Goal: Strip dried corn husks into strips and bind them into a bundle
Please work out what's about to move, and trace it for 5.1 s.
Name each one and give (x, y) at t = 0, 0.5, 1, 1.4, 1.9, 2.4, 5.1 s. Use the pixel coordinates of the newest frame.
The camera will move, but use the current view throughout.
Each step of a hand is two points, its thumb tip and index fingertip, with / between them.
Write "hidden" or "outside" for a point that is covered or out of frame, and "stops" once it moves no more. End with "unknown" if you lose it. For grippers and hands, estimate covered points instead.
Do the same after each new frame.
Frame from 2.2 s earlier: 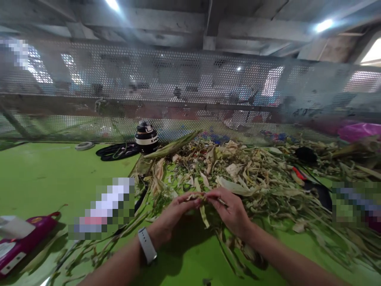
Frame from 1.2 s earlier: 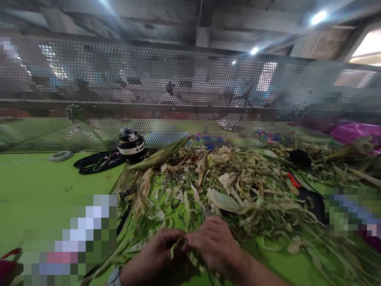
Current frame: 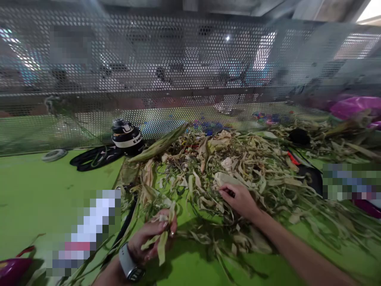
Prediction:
narrow corn husk strip: (164, 233) (179, 220) (176, 194) (173, 173) hidden hidden hidden
broad pale corn husk: (227, 180) (227, 180) (227, 180) (227, 180) (235, 175) (218, 182) (205, 217)
left hand: (167, 222)/(171, 230) (178, 211)/(182, 215) unknown
right hand: (220, 191)/(219, 193) (307, 119)/(308, 122) (276, 117)/(277, 122) (228, 170)/(229, 173) (232, 165)/(236, 169) (217, 173)/(222, 176) (214, 203)/(221, 205)

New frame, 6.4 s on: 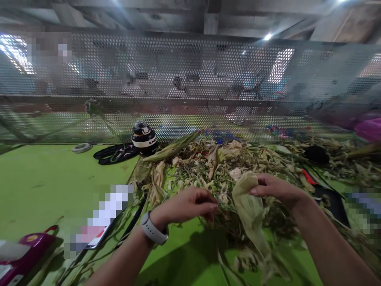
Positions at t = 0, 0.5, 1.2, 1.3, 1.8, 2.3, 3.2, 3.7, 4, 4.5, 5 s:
broad pale corn husk: (249, 207) (237, 207) (224, 220) (225, 223) (252, 278) (250, 231) (224, 188) (199, 214) (197, 205) (194, 204) (189, 201)
short pale corn husk piece: hidden hidden hidden hidden (209, 197) (183, 191) (174, 181) stops
black-handled scissors: hidden hidden hidden hidden (249, 206) (249, 206) (249, 206) (239, 202) (236, 201) (244, 184) (246, 189)
left hand: (217, 208)/(218, 210) (190, 169)/(190, 169) (227, 204)/(226, 208) (226, 207)/(223, 211) (208, 194)/(205, 201) (185, 174)/(178, 153) (204, 205)/(204, 209) (220, 199)/(216, 205) (212, 187)/(209, 192) (211, 185)/(209, 188) (207, 180)/(207, 185)
right hand: (250, 194)/(247, 197) (238, 199)/(243, 203) (226, 203)/(223, 207) (227, 206)/(224, 209) outside (256, 225)/(256, 231) (242, 171)/(241, 176) (227, 189)/(225, 193) (244, 205)/(242, 198) (259, 185)/(252, 183) (244, 194)/(244, 195)

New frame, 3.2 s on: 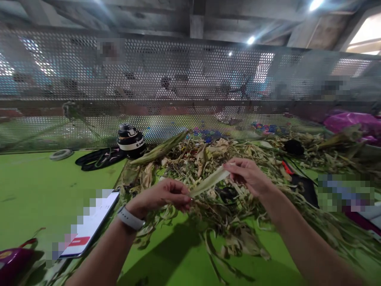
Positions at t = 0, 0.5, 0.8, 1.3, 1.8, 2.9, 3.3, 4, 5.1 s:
broad pale corn husk: (208, 183) (185, 209) (184, 201) (181, 200) (176, 197) (180, 204) (178, 200) (178, 184) (181, 184)
black-handled scissors: (227, 195) (223, 194) (222, 194) (229, 178) (227, 181) (218, 191) (220, 182) (209, 204) (209, 207)
left hand: (190, 200)/(190, 204) (204, 192)/(201, 199) (197, 182)/(195, 187) (196, 181)/(195, 184) (193, 176)/(193, 182) (198, 182)/(199, 187) (192, 177)/(193, 185) (178, 165)/(178, 171) (183, 168)/(185, 171)
right hand: (224, 166)/(225, 170) (212, 183)/(210, 188) (230, 198)/(229, 191) (243, 178)/(237, 176) (228, 187)/(229, 188) (217, 198)/(225, 197) (215, 187)/(223, 188) (215, 216)/(220, 205) (222, 211)/(222, 208)

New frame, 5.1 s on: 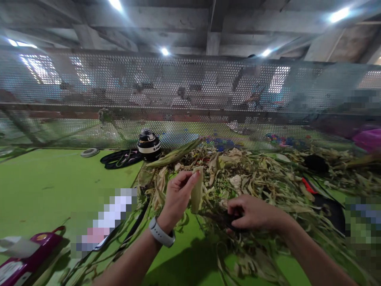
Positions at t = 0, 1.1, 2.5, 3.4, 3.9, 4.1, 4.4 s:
broad pale corn husk: (196, 191) (216, 204) (212, 182) (212, 180) (222, 186) (222, 188) (223, 191)
left hand: (199, 175)/(200, 179) (223, 209)/(219, 215) (217, 191)/(217, 191) (218, 191)/(220, 197) (221, 197)/(223, 194) (223, 205)/(223, 193) (226, 208)/(225, 204)
right hand: (235, 225)/(236, 221) (223, 188)/(224, 197) (223, 199)/(222, 194) (222, 198)/(220, 198) (222, 196)/(224, 198) (220, 197)/(223, 191) (224, 207)/(227, 198)

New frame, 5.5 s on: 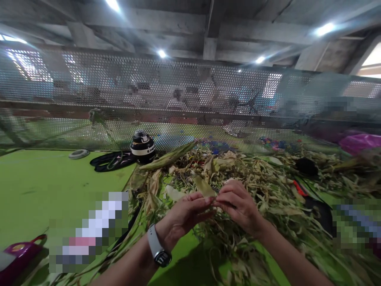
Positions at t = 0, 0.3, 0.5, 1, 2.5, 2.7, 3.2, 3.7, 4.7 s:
left hand: (211, 202)/(206, 202) (210, 201)/(204, 203) (210, 201)/(205, 203) (210, 198)/(208, 197) (215, 202)/(214, 199) (214, 203)/(213, 197) (214, 204)/(209, 205) (213, 200)/(209, 197) (215, 202)/(216, 207)
right hand: (217, 204)/(217, 202) (220, 203)/(214, 204) (218, 204)/(212, 204) (213, 206)/(213, 204) (218, 195)/(217, 190) (218, 196)/(217, 190) (218, 204)/(214, 202) (215, 196)/(216, 199) (216, 197)/(218, 196)

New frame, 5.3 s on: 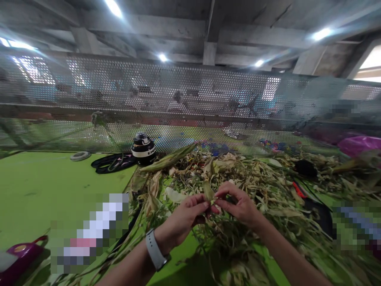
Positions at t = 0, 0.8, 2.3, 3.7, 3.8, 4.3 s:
right hand: (218, 202)/(217, 199) (216, 198)/(214, 189) (215, 200)/(216, 192) (215, 207)/(212, 206) (214, 205)/(211, 203) (215, 199)/(215, 202)

